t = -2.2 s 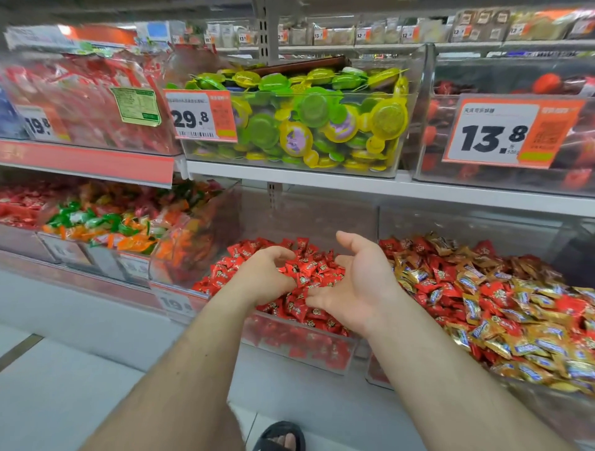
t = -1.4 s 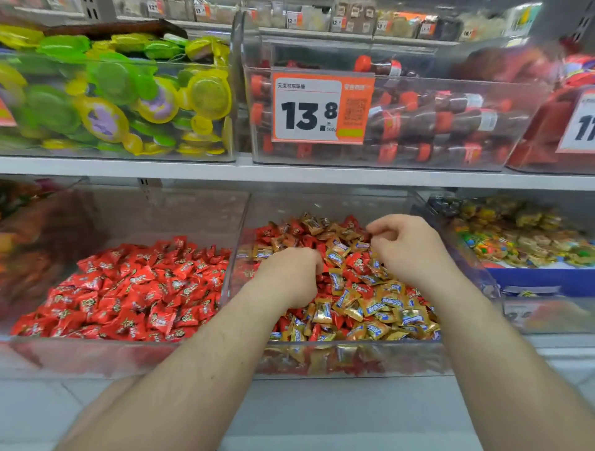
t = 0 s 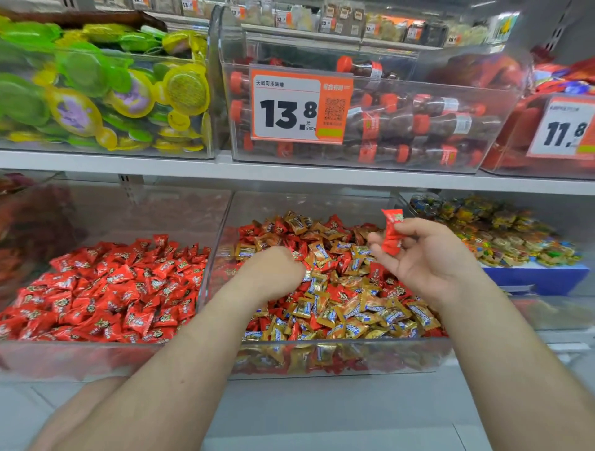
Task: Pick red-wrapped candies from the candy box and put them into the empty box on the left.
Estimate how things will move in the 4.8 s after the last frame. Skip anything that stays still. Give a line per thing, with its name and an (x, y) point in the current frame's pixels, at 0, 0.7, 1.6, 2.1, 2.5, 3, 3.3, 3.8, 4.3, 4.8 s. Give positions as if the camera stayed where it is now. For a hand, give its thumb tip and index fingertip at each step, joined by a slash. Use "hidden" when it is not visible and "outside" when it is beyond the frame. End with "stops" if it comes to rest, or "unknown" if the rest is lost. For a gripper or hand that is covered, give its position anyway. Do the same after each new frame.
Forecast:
bunch of red-wrapped candies: (392, 231) (391, 256) (411, 259) (303, 232) (110, 252) hidden hidden hidden hidden hidden
bunch of red-wrapped candies: hidden hidden hidden (240, 229) (45, 255) hidden hidden hidden hidden hidden
left hand: (289, 268)/(287, 275) (284, 292)/(286, 289) (346, 288)/(334, 286) (233, 219)/(226, 235) (52, 252)/(49, 235) (10, 230)/(28, 234) (37, 239)/(45, 236) (183, 236)/(188, 202) (292, 282)/(309, 273) (268, 294)/(277, 285)
right hand: (389, 230)/(391, 228) (377, 259)/(381, 248) (399, 238)/(387, 232) (286, 204)/(279, 216) (77, 234)/(86, 234) (79, 313)/(72, 267) (115, 316)/(111, 273) (204, 243)/(203, 254) (364, 245)/(377, 264) (338, 257)/(361, 262)

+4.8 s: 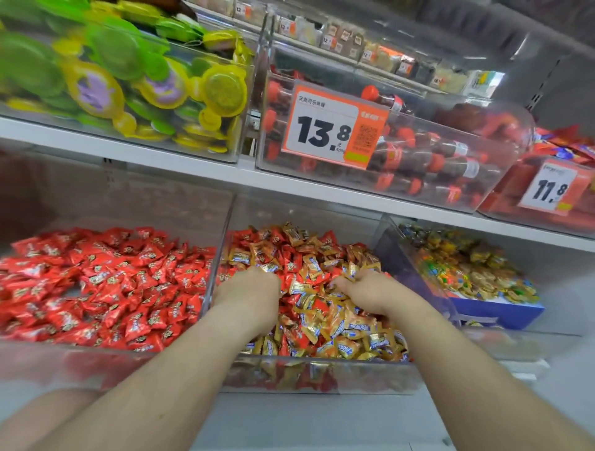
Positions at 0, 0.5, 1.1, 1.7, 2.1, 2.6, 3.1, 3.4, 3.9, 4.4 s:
bunch of red-wrapped candies: hidden hidden hidden hidden (313, 267) (341, 280) (335, 270) (331, 265) (297, 276) (287, 275)
bunch of red-wrapped candies: hidden hidden hidden hidden (353, 320) (423, 284) (383, 301) (365, 309) (361, 305) (357, 301)
left hand: (263, 305)/(271, 297) (274, 282)/(295, 277) (293, 279)/(308, 280) (340, 303)/(328, 294) (324, 263)/(334, 256) (360, 274)/(364, 262) (335, 306)/(323, 306) (336, 261)/(327, 276) (309, 251)/(309, 260) (307, 252)/(309, 254)
right hand: (335, 274)/(353, 281) (370, 249)/(356, 259) (340, 325)/(336, 310) (405, 308)/(382, 308) (359, 333)/(342, 318) (418, 265)/(404, 261) (390, 304)/(367, 287) (359, 315)/(349, 302) (364, 320)/(358, 321) (354, 310)/(351, 298)

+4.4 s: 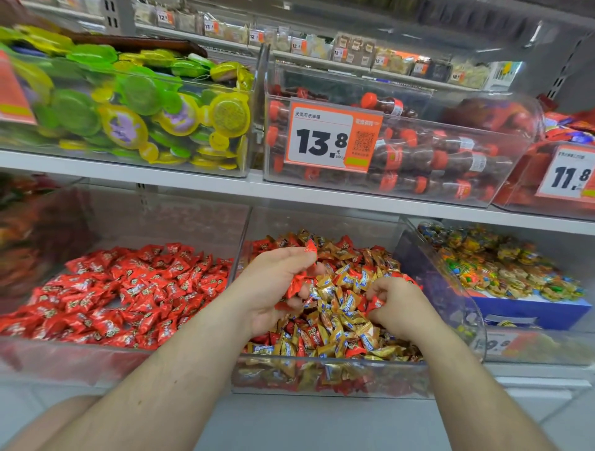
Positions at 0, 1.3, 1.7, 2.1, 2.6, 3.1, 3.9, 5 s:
left hand: (316, 256)/(320, 258) (94, 245)/(124, 250) (165, 222)/(191, 217) (328, 271)/(334, 265) (353, 320)/(347, 299) (302, 273)/(312, 264) (358, 313)/(368, 315) (327, 322)/(342, 302)
right hand: (373, 312)/(368, 301) (175, 220)/(188, 247) (238, 213)/(215, 232) (381, 238)/(366, 268) (360, 292)/(382, 306) (313, 249)/(323, 268) (388, 279)/(393, 302) (360, 352)/(356, 335)

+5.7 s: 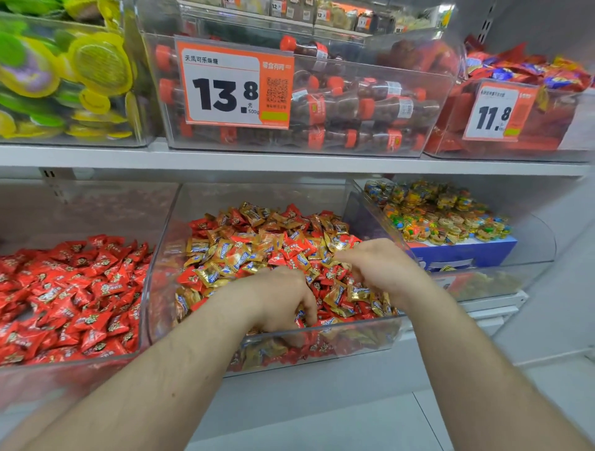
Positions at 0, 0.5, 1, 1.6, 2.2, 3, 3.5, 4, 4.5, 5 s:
bunch of red-wrapped candies: hidden (261, 248) (258, 250) (255, 252) (226, 251) outside hidden hidden hidden hidden
bunch of red-wrapped candies: hidden hidden (336, 270) (324, 272) (310, 275) (86, 254) hidden hidden hidden hidden
left hand: (307, 344)/(317, 325) (258, 224)/(270, 229) (257, 320)/(268, 304) (269, 255)/(273, 250) (226, 230)/(244, 227) outside outside (72, 230)/(100, 224) (277, 273)/(289, 273) (206, 302)/(233, 292)
right hand: (333, 256)/(355, 270) (331, 315)/(333, 311) (336, 259)/(339, 257) (293, 345)/(324, 325) (296, 258)/(310, 279) (46, 225)/(57, 245) (65, 206)/(85, 242) (138, 181)/(109, 220) (325, 211)/(319, 234) (316, 275)/(289, 264)

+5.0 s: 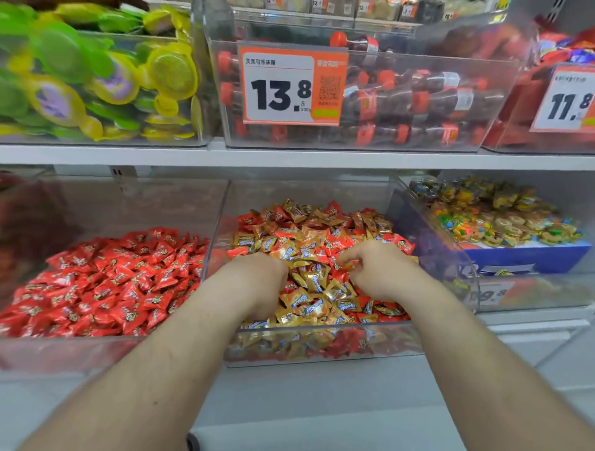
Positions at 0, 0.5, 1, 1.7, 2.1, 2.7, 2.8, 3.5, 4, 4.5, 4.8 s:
bunch of red-wrapped candies: hidden hidden hidden (292, 257) (290, 235) (254, 228) (247, 227) (196, 218) (96, 261) hidden hidden
bunch of red-wrapped candies: hidden hidden hidden hidden hidden (402, 248) (413, 248) (327, 257) (172, 236) hidden hidden
left hand: (253, 292)/(277, 284) (289, 249)/(300, 234) (290, 252)/(292, 248) (298, 259)/(289, 255) (299, 235)/(310, 219) (344, 270)/(326, 265) (335, 273)/(325, 267) (207, 192)/(213, 191) (77, 235)/(116, 237) (49, 232)/(79, 226) (58, 248)/(70, 238)
right hand: (359, 272)/(331, 260) (355, 293)/(353, 292) (376, 254)/(358, 248) (372, 234)/(370, 242) (335, 289)/(332, 258) (393, 227)/(391, 236) (406, 224)/(405, 233) (319, 221)/(295, 226) (139, 202)/(135, 219) (123, 206)/(139, 227) (120, 332)/(133, 336)

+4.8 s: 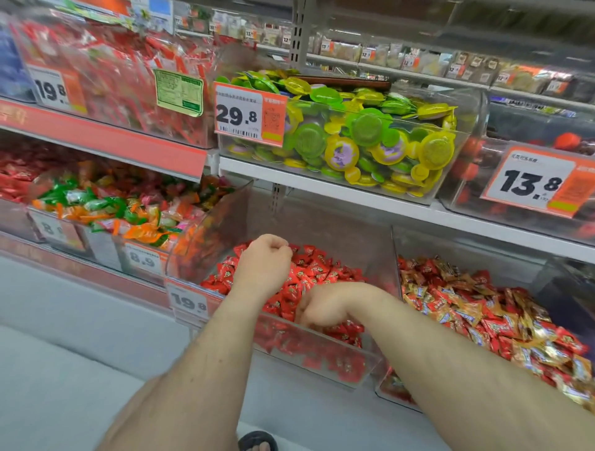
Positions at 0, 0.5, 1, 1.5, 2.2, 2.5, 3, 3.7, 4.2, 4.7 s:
bunch of red-wrapped candies: hidden hidden hidden hidden hidden hidden hidden (555, 368) outside hidden
left hand: (285, 249)/(290, 244) (263, 282)/(284, 269) (363, 283)/(393, 262) (473, 322)/(504, 323) (450, 308)/(471, 312) (452, 305)/(472, 309) (450, 372)/(453, 353) (543, 384)/(526, 370) (518, 360)/(495, 354) (509, 338)/(507, 346)
right hand: (305, 329)/(306, 335) (287, 318)/(277, 291) (380, 298)/(370, 300) (566, 317)/(578, 355) (484, 291)/(467, 307) (486, 328)/(468, 331) (531, 373)/(533, 368) (555, 384)/(560, 379) outside (518, 395)/(530, 388)

